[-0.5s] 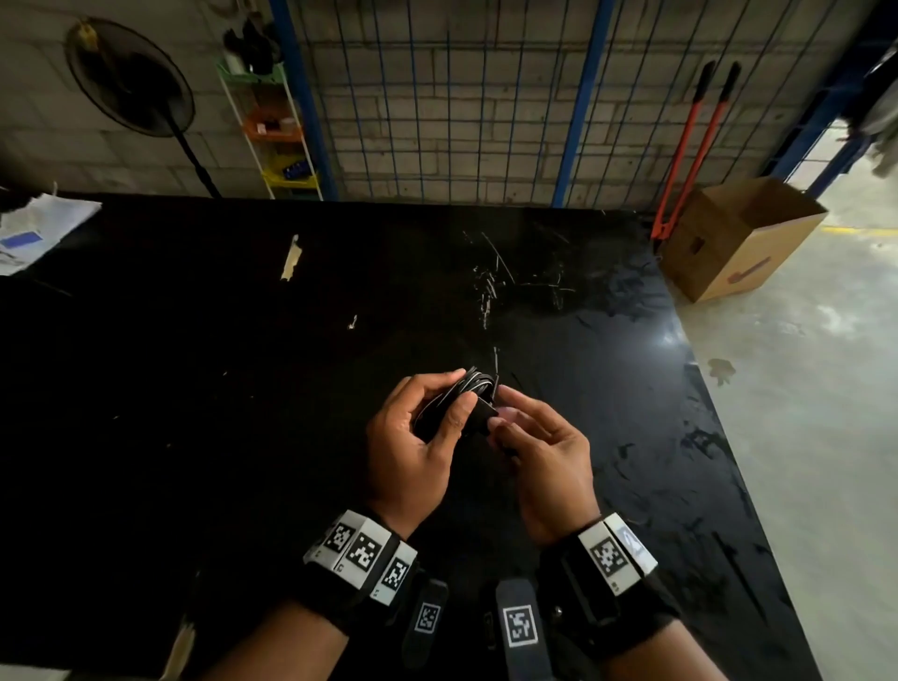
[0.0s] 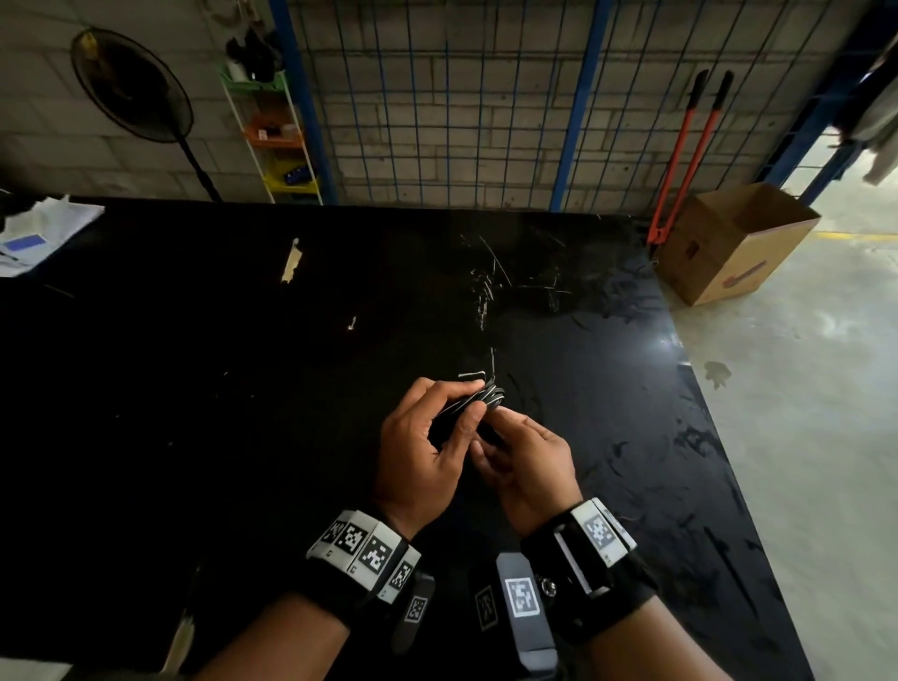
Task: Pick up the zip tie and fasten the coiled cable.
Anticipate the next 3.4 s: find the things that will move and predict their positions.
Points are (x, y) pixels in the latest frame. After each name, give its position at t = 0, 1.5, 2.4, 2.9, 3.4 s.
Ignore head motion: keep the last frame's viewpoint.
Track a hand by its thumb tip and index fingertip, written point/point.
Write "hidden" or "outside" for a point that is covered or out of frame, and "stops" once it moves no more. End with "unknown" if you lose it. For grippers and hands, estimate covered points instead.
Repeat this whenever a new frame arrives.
coiled black cable: (469, 409) (468, 432) (471, 446) (481, 432) (471, 445)
left hand: (477, 403)/(479, 384) (462, 403)/(473, 404) (472, 425)/(479, 426) (437, 455)/(439, 432) (431, 459)/(429, 438)
right hand: (485, 411)/(480, 408) (491, 429)/(488, 410) (499, 429)/(505, 419) (528, 428)/(535, 407) (516, 449)/(518, 436)

